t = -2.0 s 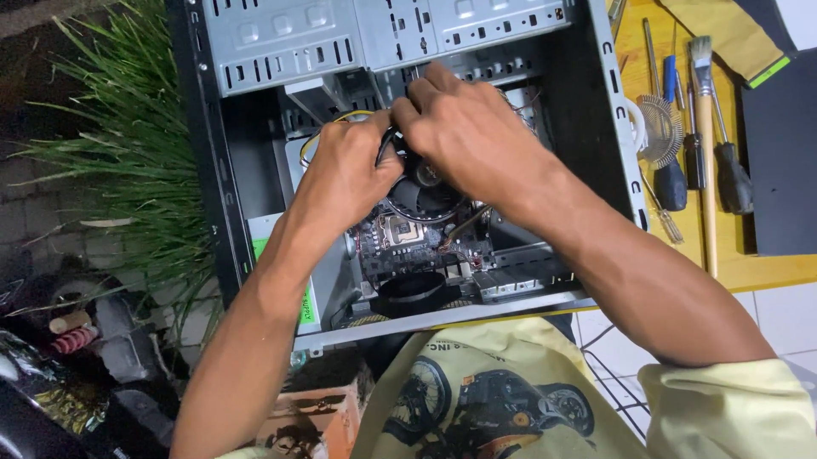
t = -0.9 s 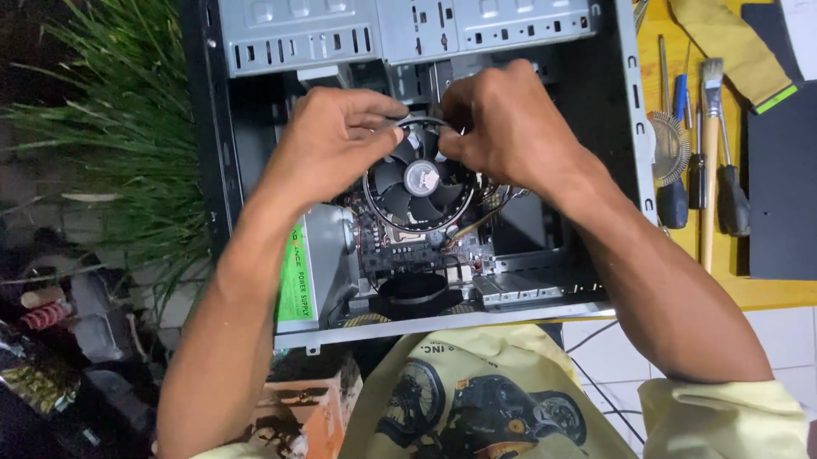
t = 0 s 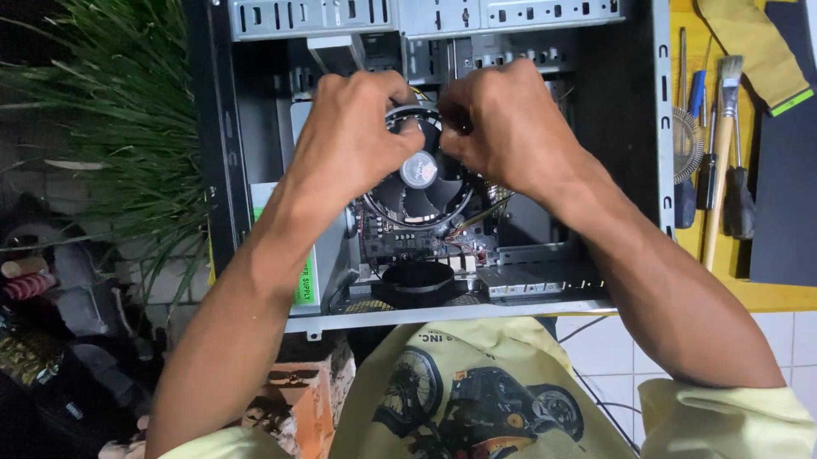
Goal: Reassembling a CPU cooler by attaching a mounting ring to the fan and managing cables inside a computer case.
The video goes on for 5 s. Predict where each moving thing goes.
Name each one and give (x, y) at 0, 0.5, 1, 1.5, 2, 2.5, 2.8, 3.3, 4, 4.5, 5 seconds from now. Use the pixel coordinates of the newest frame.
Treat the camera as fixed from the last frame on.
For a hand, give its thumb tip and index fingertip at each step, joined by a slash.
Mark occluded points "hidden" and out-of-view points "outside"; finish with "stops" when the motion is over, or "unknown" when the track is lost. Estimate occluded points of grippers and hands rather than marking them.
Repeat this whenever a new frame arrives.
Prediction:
round black CPU cooler fan: (420, 170) (411, 172) (435, 173) (440, 164) (438, 162) (443, 163) (449, 163) (444, 158) (441, 157) (442, 152) (433, 117)
thin flexible LED ring strip: (419, 227) (413, 228) (432, 228) (440, 219) (438, 217) (443, 220) (449, 220) (443, 215) (439, 213) (439, 206) (430, 179)
left hand: (411, 122)/(410, 99) (387, 124)/(387, 129) (375, 144)/(403, 135) (391, 126)/(417, 107) (399, 115)/(400, 130) (397, 119)/(399, 132) (396, 116)/(404, 136) (411, 112)/(422, 103) (422, 102)/(428, 86) (426, 108)/(427, 76) (402, 75)/(402, 40)
right hand: (463, 130)/(458, 126) (446, 127)/(440, 126) (463, 135)/(452, 105) (452, 121)/(440, 92) (444, 93)/(450, 94) (458, 100)/(472, 107) (462, 105)/(460, 105) (451, 98)/(461, 96) (440, 92)/(455, 94) (435, 99)/(450, 84) (460, 45)/(465, 40)

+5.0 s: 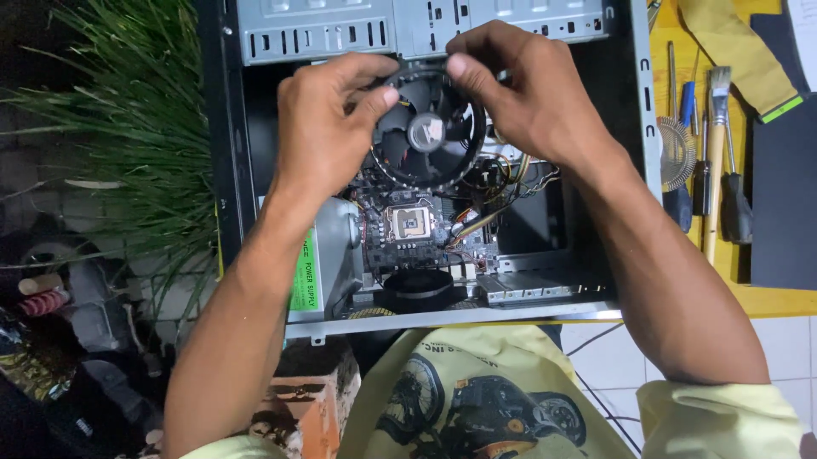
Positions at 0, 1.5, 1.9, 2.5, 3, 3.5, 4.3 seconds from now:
round black CPU cooler fan: (426, 130) (405, 83) (396, 80) (390, 77) (412, 70) (419, 53) (408, 49)
thin flexible LED ring strip: (425, 187) (407, 148) (401, 148) (396, 143) (413, 135) (419, 122) (410, 117)
left hand: (397, 92)/(395, 61) (348, 59)/(346, 15) (339, 55)/(356, 37) (327, 54)/(347, 31) (356, 55)/(378, 24) (383, 96)/outside (374, 84)/outside
right hand: (448, 64)/(453, 60) (457, 58)/(454, 15) (453, 57)/(441, 22) (428, 139)/(435, 11) (443, 112)/(454, 16) (442, 105)/outside (432, 105)/outside

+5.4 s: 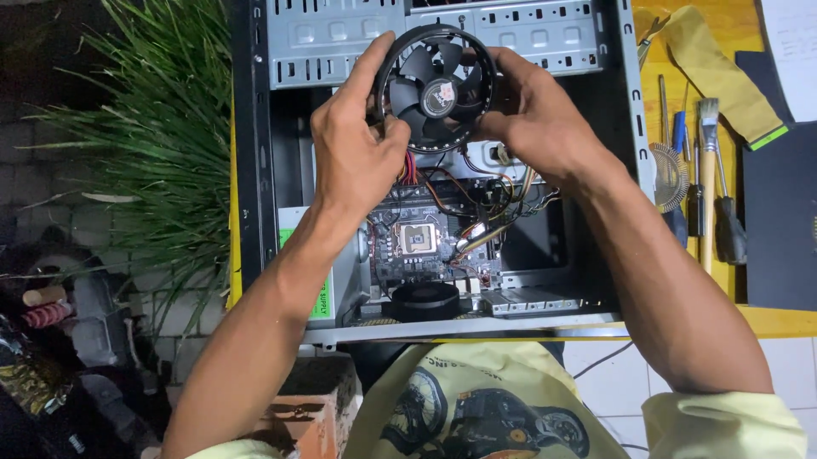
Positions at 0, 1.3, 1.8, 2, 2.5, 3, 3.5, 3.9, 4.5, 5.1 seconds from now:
round black CPU cooler fan: (438, 94) (458, 73) (434, 85) (437, 81) (439, 80) (451, 80) (439, 84) (437, 90) (444, 91) (433, 101)
thin flexible LED ring strip: (433, 149) (448, 120) (424, 127) (429, 127) (512, 123) (515, 110) (518, 93) (511, 95) (518, 95) (512, 98)
left hand: (390, 122)/(382, 36) (430, 117)/(413, 81) (401, 124)/(396, 89) (401, 120)/(399, 88) (402, 114)/(396, 84) (390, 94)/(385, 46) (382, 83)/(376, 90) (383, 86)/(347, 43) (377, 67)/(377, 55) (363, 72)/(392, 58)
right hand: (452, 125)/(450, 66) (479, 114)/(494, 62) (456, 130)/(471, 83) (450, 136)/(464, 91) (450, 134)/(451, 98) (469, 124)/(472, 84) (460, 122)/(467, 79) (462, 132)/(462, 86) (469, 127)/(469, 82) (461, 134)/(450, 80)

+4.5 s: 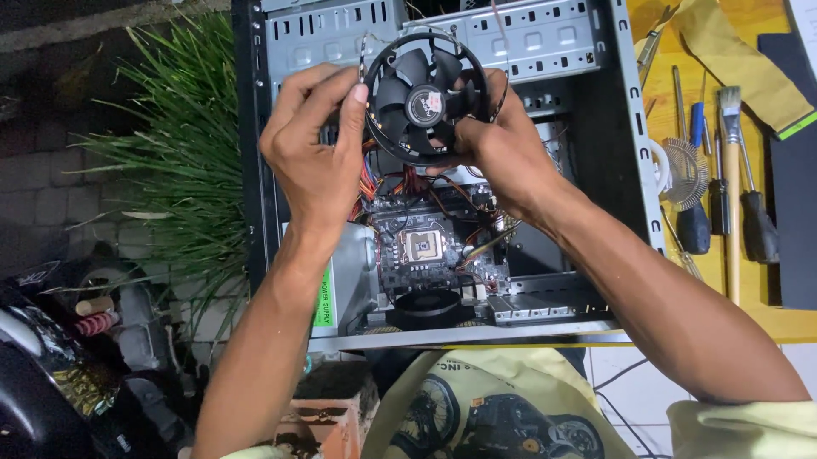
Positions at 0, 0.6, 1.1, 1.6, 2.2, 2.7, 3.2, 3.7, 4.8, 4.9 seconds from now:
round black CPU cooler fan: (426, 103) (416, 114) (417, 116) (404, 132) (410, 133) (409, 125) (398, 127) (410, 136) (421, 152) (426, 156)
thin flexible LED ring strip: (500, 102) (493, 106) (495, 106) (470, 115) (476, 112) (470, 112) (405, 174) (431, 178) (429, 197) (429, 201)
left hand: (357, 86)/(356, 74) (346, 91)/(369, 77) (354, 84)/(371, 69) (349, 111)/(360, 110) (361, 120)/(367, 75) (352, 135)/(365, 62) (350, 134)/(351, 65) (360, 141)/(371, 72) (373, 151)/(384, 87) (377, 153)/(390, 89)
right hand: (456, 136)/(454, 92) (446, 143)/(435, 91) (449, 141)/(436, 90) (439, 154)/(431, 101) (447, 147)/(427, 106) (459, 133)/(442, 80) (449, 112)/(451, 70) (441, 94)/(450, 87) (432, 105)/(430, 93) (436, 117)/(422, 101)

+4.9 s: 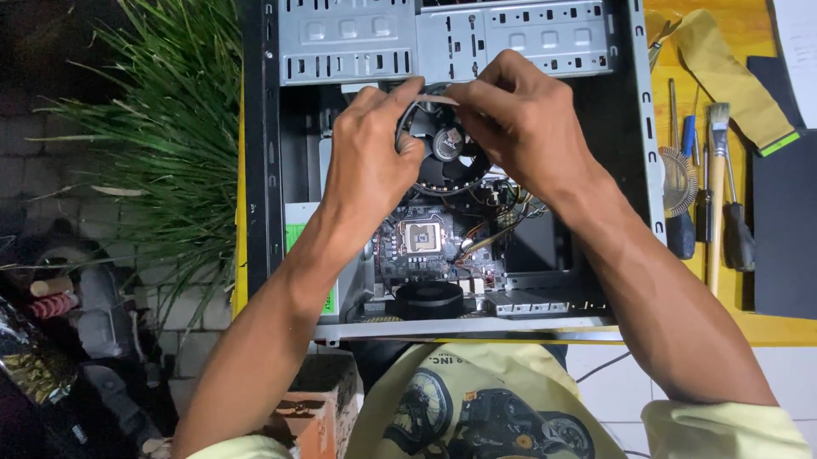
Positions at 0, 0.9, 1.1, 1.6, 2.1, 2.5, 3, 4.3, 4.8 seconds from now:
round black CPU cooler fan: (447, 144) (458, 158) (459, 160) (461, 165) (463, 164) (458, 151) (459, 153) (455, 161) (455, 168)
thin flexible LED ring strip: (447, 190) (456, 202) (458, 202) (460, 207) (462, 209) (458, 202) (459, 203) (453, 210) (455, 217)
left hand: (395, 138)/(416, 73) (411, 153)/(428, 98) (413, 154)/(433, 99) (416, 155)/(436, 120) (422, 151)/(442, 121) (418, 148)/(423, 88) (417, 146)/(434, 85) (418, 148)/(429, 95) (425, 155)/(436, 103)
right hand: (462, 105)/(452, 87) (451, 106)/(462, 109) (445, 114)/(448, 106) (437, 117)/(441, 111) (438, 114)/(445, 110) (449, 101)/(458, 89) (476, 105)/(477, 101) (431, 121)/(437, 107) (442, 139)/(444, 113)

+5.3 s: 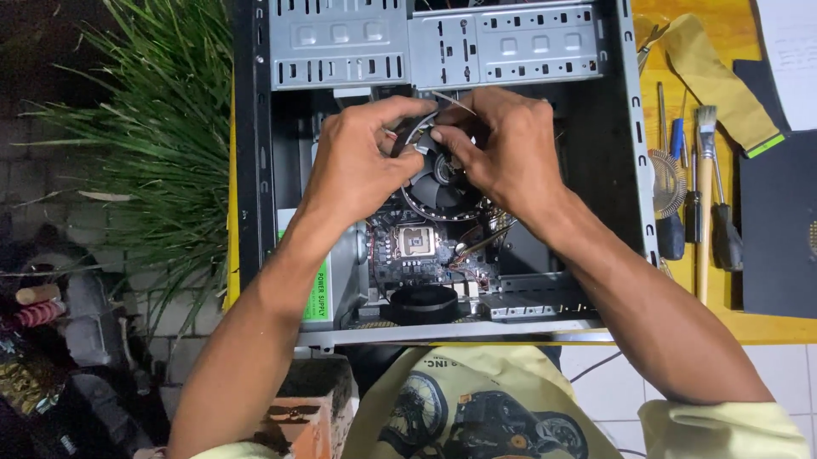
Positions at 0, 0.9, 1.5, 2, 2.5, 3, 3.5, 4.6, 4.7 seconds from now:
round black CPU cooler fan: (447, 168) (449, 159) (414, 120) (406, 110) (412, 115) (421, 128) (431, 132) stops
thin flexible LED ring strip: (447, 215) (451, 211) (470, 122) (474, 122) (476, 121) (454, 166) (429, 181) stops
left hand: (412, 155)/(430, 103) (410, 150)/(429, 96) (367, 119)/(381, 62) (356, 113)/(365, 52) (362, 116)/(370, 54) (372, 123)/(382, 67) (381, 128)/(396, 70) (380, 130)/(404, 100) (379, 129)/(403, 100)
right hand: (436, 130)/(449, 122) (437, 122)/(466, 105) (483, 94)/(464, 51) (474, 97)/(490, 27) (480, 88)/(479, 45) (470, 91)/(451, 69) (466, 89)/(450, 74) (483, 103)/(469, 77) (479, 100)/(468, 78)

